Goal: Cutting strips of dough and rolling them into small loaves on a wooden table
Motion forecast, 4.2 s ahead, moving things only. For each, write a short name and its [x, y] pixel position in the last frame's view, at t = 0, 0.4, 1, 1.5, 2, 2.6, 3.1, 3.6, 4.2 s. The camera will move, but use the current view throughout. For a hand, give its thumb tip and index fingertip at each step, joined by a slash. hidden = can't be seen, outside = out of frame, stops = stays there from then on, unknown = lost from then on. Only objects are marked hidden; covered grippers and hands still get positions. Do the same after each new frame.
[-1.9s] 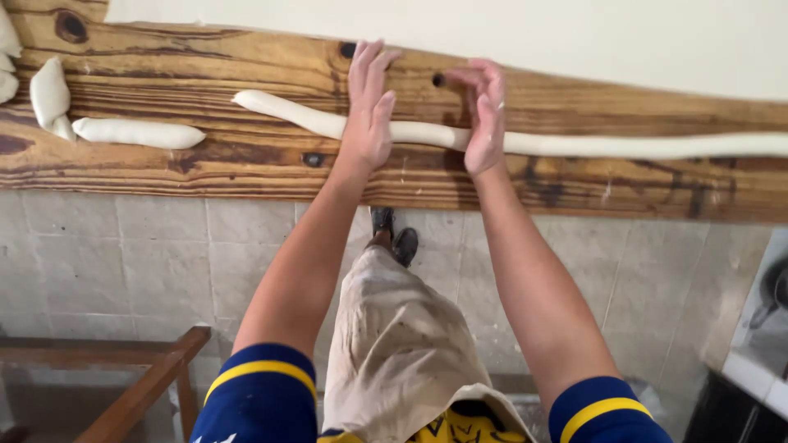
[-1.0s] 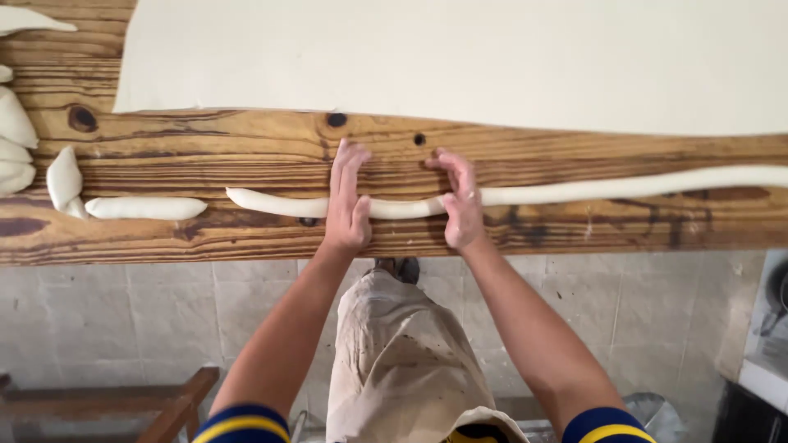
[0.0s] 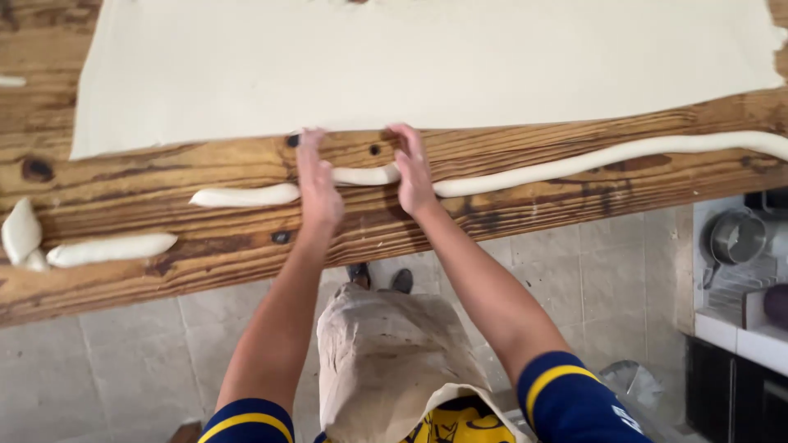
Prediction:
long dough rope: [603, 156] [638, 144] [698, 143] [694, 146] [694, 143] [694, 146] [695, 143] [697, 126] [690, 137]
left hand: [324, 167]/[326, 132] [466, 179]/[476, 142] [600, 138]/[601, 111] [601, 128]/[591, 99] [598, 137]/[589, 99] [592, 162]/[567, 123] [583, 148]/[572, 116] [583, 111]/[567, 73] [591, 125]/[572, 93]
right hand: [400, 150]/[391, 127] [568, 171]/[551, 147] [664, 127]/[640, 107] [669, 107]/[640, 93] [653, 130]/[638, 102] [635, 149]/[615, 124] [653, 129]/[629, 104] [643, 104]/[644, 65] [633, 127]/[629, 94]

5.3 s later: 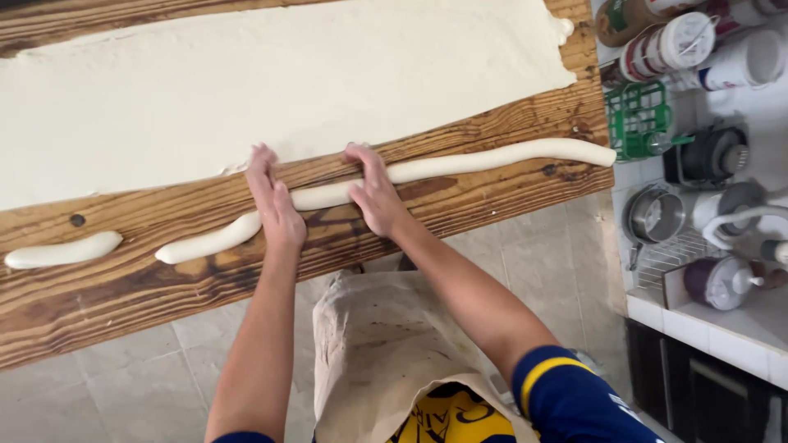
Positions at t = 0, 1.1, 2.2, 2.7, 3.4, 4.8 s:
long dough rope: [412, 170] [537, 158] [542, 181] [517, 133] [529, 125] [533, 128]
small dough loaf: [209, 242] [239, 236] stops
left hand: [276, 189]/[268, 157] [489, 162]/[490, 124] [536, 158]/[514, 131] [516, 93]/[504, 61] [526, 90]/[509, 47] [521, 121]/[509, 86]
right hand: [351, 190]/[347, 156] [596, 138]/[575, 122] [575, 156]/[558, 131] [565, 84]/[576, 52] [561, 81]/[579, 39] [564, 112]/[565, 83]

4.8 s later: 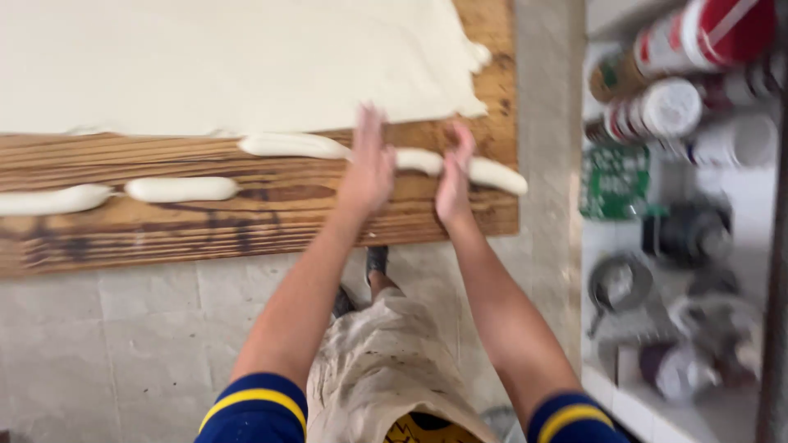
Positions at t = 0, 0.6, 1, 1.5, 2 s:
small dough loaf: hidden [408, 179] [355, 178] [354, 187] [354, 187]
short dough piece: hidden [483, 186] [474, 172] [455, 200] [449, 198]
left hand: [393, 150]/[388, 110] [396, 197]/[393, 170] [385, 218]/[382, 187] [425, 210]/[432, 192] [343, 246]/[348, 224]
right hand: [448, 150]/[456, 120] [421, 173]/[432, 144] [489, 186]/[486, 166] [500, 212]/[505, 190] [477, 185]/[474, 156]

